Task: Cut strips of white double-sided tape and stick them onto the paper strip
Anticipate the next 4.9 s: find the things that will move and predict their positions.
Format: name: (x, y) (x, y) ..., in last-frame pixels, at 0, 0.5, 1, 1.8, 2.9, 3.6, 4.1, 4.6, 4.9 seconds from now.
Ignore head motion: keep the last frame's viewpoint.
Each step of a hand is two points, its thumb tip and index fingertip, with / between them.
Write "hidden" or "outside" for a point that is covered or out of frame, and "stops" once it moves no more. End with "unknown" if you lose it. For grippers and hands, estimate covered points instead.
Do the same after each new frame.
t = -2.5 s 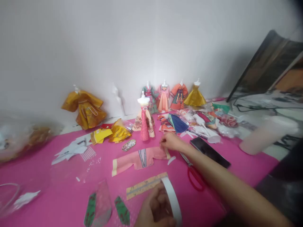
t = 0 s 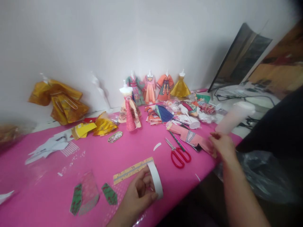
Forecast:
white double-sided tape roll: (153, 180) (148, 173) (146, 200) (144, 214) (145, 216) (137, 210) (136, 209) (137, 209) (133, 210)
left hand: (159, 194)/(159, 170) (154, 183)/(150, 163) (154, 209)/(148, 185) (157, 226)/(143, 194) outside/(143, 198) (148, 224)/(137, 199) (152, 223)/(139, 200) (149, 217)/(143, 202) (142, 215)/(136, 199)

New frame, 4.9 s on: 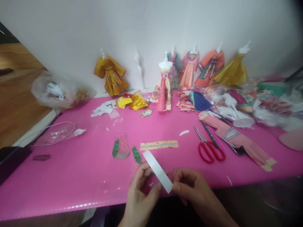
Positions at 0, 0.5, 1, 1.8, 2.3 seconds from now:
white double-sided tape roll: (155, 170) (156, 171) (155, 170) (150, 166) (141, 168)
red-handled scissors: (207, 144) (207, 144) (207, 144) (206, 144) (201, 148)
left hand: (162, 178)/(158, 164) (162, 181)/(160, 167) (158, 175)/(155, 164) (150, 171)/(148, 159) (144, 172)/(143, 161)
right hand: (171, 185)/(177, 192) (169, 186)/(178, 195) (170, 188)/(179, 198) (209, 151)/(210, 150) (202, 155)/(207, 150)

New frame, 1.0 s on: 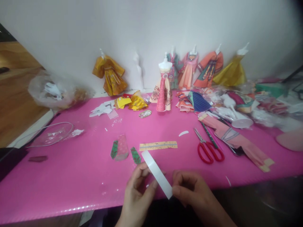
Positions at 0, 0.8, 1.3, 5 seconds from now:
white double-sided tape roll: (154, 172) (149, 167) (140, 169) (135, 168)
red-handled scissors: (206, 145) (205, 145) (199, 149) hidden
left hand: (157, 176)/(154, 165) (149, 172)/(147, 160) (142, 173)/(142, 162) (138, 176)/(136, 163)
right hand: (169, 190)/(178, 199) (207, 152)/(209, 150) (201, 156)/(205, 150) unknown

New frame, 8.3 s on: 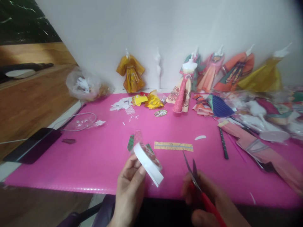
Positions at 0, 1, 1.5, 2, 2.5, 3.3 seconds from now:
white double-sided tape roll: (147, 161) (176, 187) (157, 169) (156, 169) (157, 169) (159, 168)
red-handled scissors: hidden (216, 192) (206, 187) (192, 191) (191, 191) (190, 193)
left hand: (145, 164)/(145, 151) (152, 184)/(153, 181) (155, 181)/(155, 186) (152, 178)/(153, 184) (154, 179)/(155, 185) (157, 178)/(157, 185)

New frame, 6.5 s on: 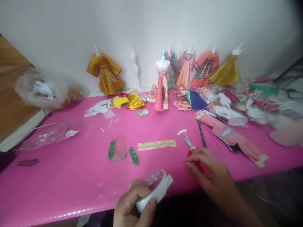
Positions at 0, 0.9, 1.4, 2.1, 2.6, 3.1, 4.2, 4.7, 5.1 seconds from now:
white double-sided tape roll: (153, 190) (158, 191) (153, 187) (128, 133) (132, 126) stops
thin cut strip of white tape: hidden (174, 184) (181, 180) (170, 163) (171, 161) (173, 154) (181, 146) (180, 146) (178, 147)
yellow patterned paper strip: (157, 145) (157, 145) (157, 145) (157, 145) (157, 145) (157, 145) (160, 162) stops
left hand: (154, 195)/(150, 208) (159, 197)/(155, 208) (150, 193)/(148, 203) (129, 142)/(130, 145) (135, 132)/(135, 133) (155, 168)/(160, 160) (180, 209)/(175, 169) (163, 200)/(156, 169) (174, 200)/(167, 170)
right hand: (190, 162)/(187, 164) (181, 181)/(179, 184) (189, 176)/(189, 182) (177, 161)/(175, 165) (177, 160)/(176, 162) (183, 157)/(180, 161) (192, 153)/(188, 154) (191, 152)/(187, 153) (189, 154)/(185, 154)

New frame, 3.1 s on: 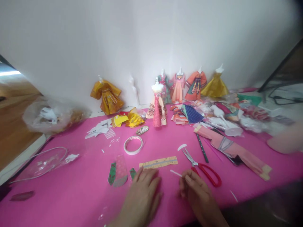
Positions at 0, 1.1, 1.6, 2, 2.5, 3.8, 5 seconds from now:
thin cut strip of white tape: (176, 173) (183, 164) (182, 164) (180, 165) (181, 165) (195, 157) (177, 174)
yellow patterned paper strip: (159, 163) (164, 183) (164, 184) (163, 185) (164, 185) (167, 184) (167, 184)
left hand: (160, 191)/(164, 181) outside/(181, 191) outside/(161, 192) outside/(173, 192) (166, 224)/(158, 195) outside/(171, 204) outside/(172, 206)
right hand: (187, 176)/(184, 181) (194, 171)/(191, 172) (194, 170)/(190, 171) (192, 172)/(188, 173) (192, 170)/(189, 171) (205, 162)/(200, 163) (193, 171)/(183, 176)

